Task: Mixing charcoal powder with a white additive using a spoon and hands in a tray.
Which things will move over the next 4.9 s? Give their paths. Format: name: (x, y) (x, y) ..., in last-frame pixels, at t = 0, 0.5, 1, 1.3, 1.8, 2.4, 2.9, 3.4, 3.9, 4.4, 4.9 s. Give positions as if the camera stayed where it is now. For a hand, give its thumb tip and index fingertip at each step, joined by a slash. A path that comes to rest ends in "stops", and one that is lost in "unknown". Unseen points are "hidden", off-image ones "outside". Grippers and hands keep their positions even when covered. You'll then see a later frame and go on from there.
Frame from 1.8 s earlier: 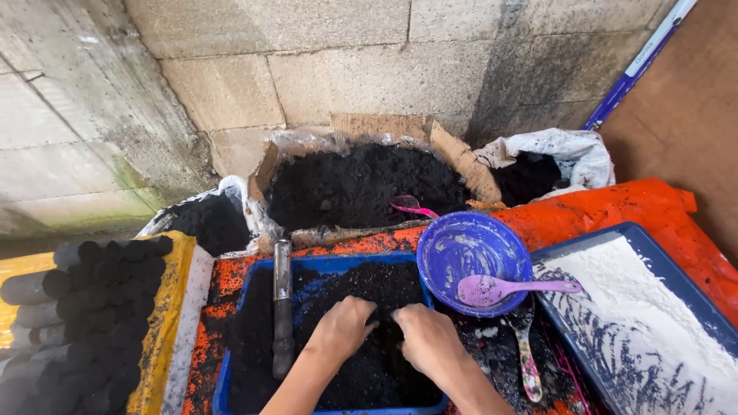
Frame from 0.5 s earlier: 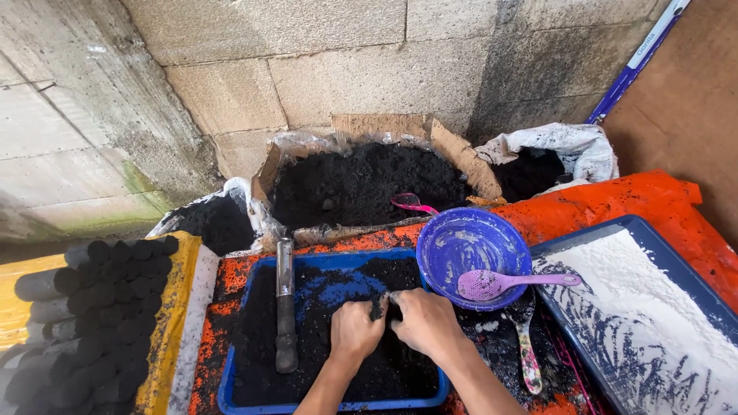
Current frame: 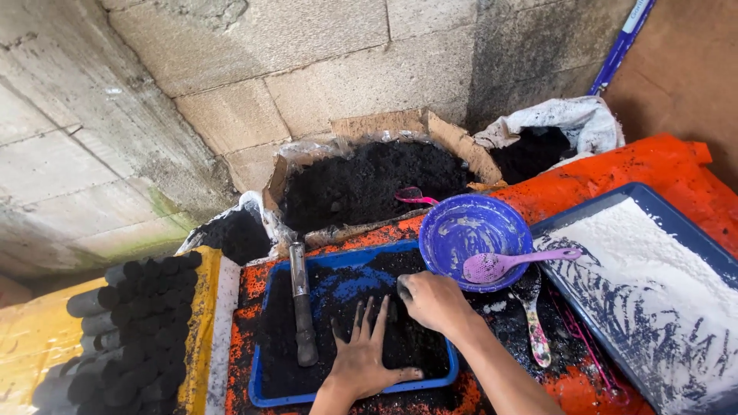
black charcoal mixture: (386, 317) (393, 303) (395, 302) (394, 302) (391, 294) (394, 298) (376, 316) (374, 294) (374, 309) (384, 300) (370, 298)
left hand: (425, 369)/(387, 296) (406, 313)/(401, 295) (413, 308)/(391, 280) (455, 335)/(432, 297) (419, 314)/(411, 288) (393, 280)/(392, 298) (367, 327)/(339, 301) (372, 290)/(366, 277) (360, 281)/(356, 289) (377, 286)/(385, 300) (365, 284)/(369, 285)
right hand: (403, 294)/(411, 302) (392, 290)/(390, 279) (393, 278)/(393, 265) (397, 277)/(399, 257) (401, 278)/(403, 265) (401, 278)/(405, 266) (399, 383)/(391, 290) (372, 346)/(375, 285) (382, 333)/(374, 289) (385, 311)/(384, 283) (364, 326)/(366, 292)

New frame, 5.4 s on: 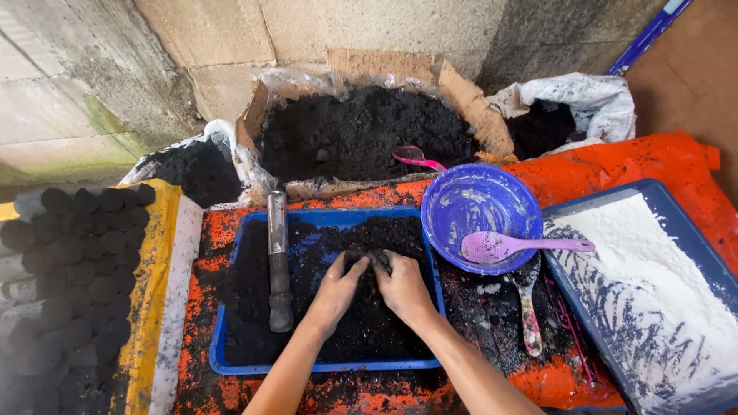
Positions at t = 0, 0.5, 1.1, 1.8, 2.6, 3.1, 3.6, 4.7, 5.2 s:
black charcoal mixture: (369, 271) (371, 270) (383, 266) (376, 276) (376, 276) (372, 276) (372, 273) (371, 266) (366, 262)
left hand: (372, 257)/(374, 258) (364, 272)/(366, 270) (388, 275)/(388, 303) (365, 262)/(373, 291) (358, 256)/(364, 293) (358, 259)/(357, 287) (368, 274)/(367, 266) (374, 258)/(344, 234) (387, 266)/(364, 247)
right hand: (373, 259)/(371, 261) (364, 288)/(377, 258) (388, 245)/(385, 261) (369, 264)/(386, 291) (382, 261)/(394, 290) (384, 266)/(386, 279) (390, 277)/(385, 264) (356, 332)/(384, 240) (359, 291)/(374, 247)

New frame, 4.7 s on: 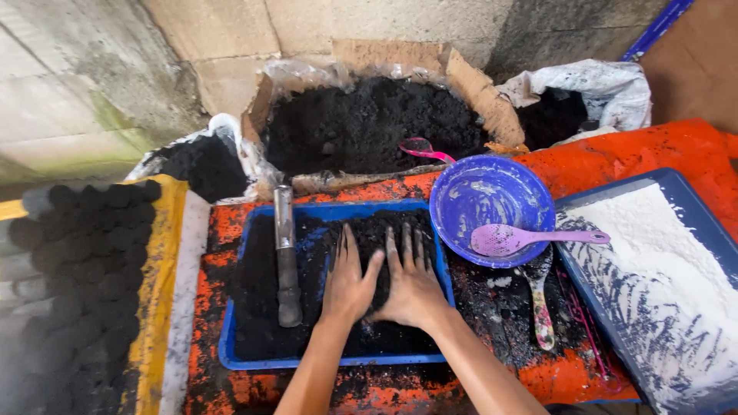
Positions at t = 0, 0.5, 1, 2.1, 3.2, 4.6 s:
left hand: (382, 252)/(350, 227) (395, 260)/(370, 240) (371, 244)/(369, 252) (332, 255)/(326, 252) (364, 255)/(369, 282) (372, 256)/(371, 252)
right hand: (364, 327)/(391, 233) (366, 285)/(381, 240) (368, 287)/(362, 254) (379, 256)/(378, 242) (373, 265)/(372, 264) (375, 262)/(393, 232)

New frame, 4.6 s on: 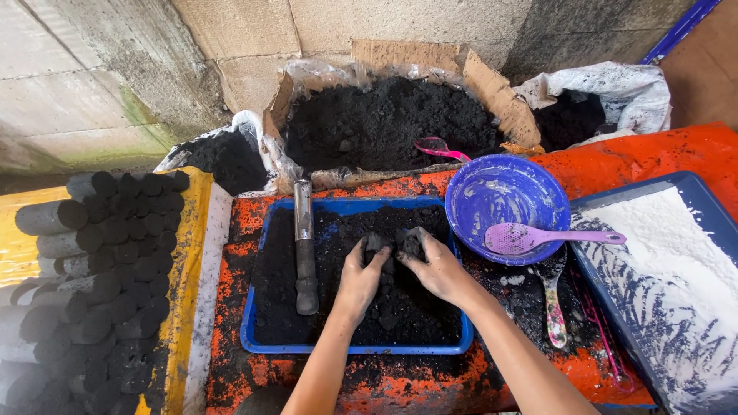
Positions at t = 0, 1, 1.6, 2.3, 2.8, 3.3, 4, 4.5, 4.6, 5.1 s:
black charcoal mixture: (392, 256) (388, 259) (395, 264) (390, 263) (391, 260) (393, 259) (397, 265) (398, 258) (396, 263) (396, 272)
left hand: (388, 249)/(387, 245) (369, 241)/(381, 272) (385, 247)/(387, 277) (372, 244)/(383, 267) (382, 249)/(382, 250) (396, 260)/(396, 250) (386, 254)/(390, 257) (383, 256)/(386, 245) (382, 252)/(379, 254) (401, 252)/(374, 227)
right hand: (391, 254)/(409, 227) (397, 254)/(407, 252) (403, 262)/(409, 259) (394, 254)/(399, 247) (408, 249)/(405, 250) (414, 246)/(409, 247) (408, 250)/(411, 268) (408, 257)/(407, 247) (412, 259)/(412, 260) (398, 343)/(406, 259)

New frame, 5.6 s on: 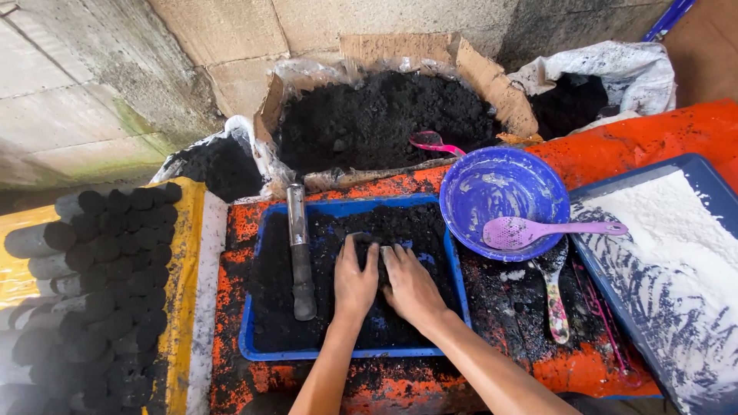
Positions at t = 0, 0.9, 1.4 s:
left hand: (377, 243)/(365, 236) (387, 267)/(377, 230) (376, 259)/(367, 250)
right hand: (385, 289)/(385, 250) (390, 256)/(404, 251) (391, 246)/(402, 264)

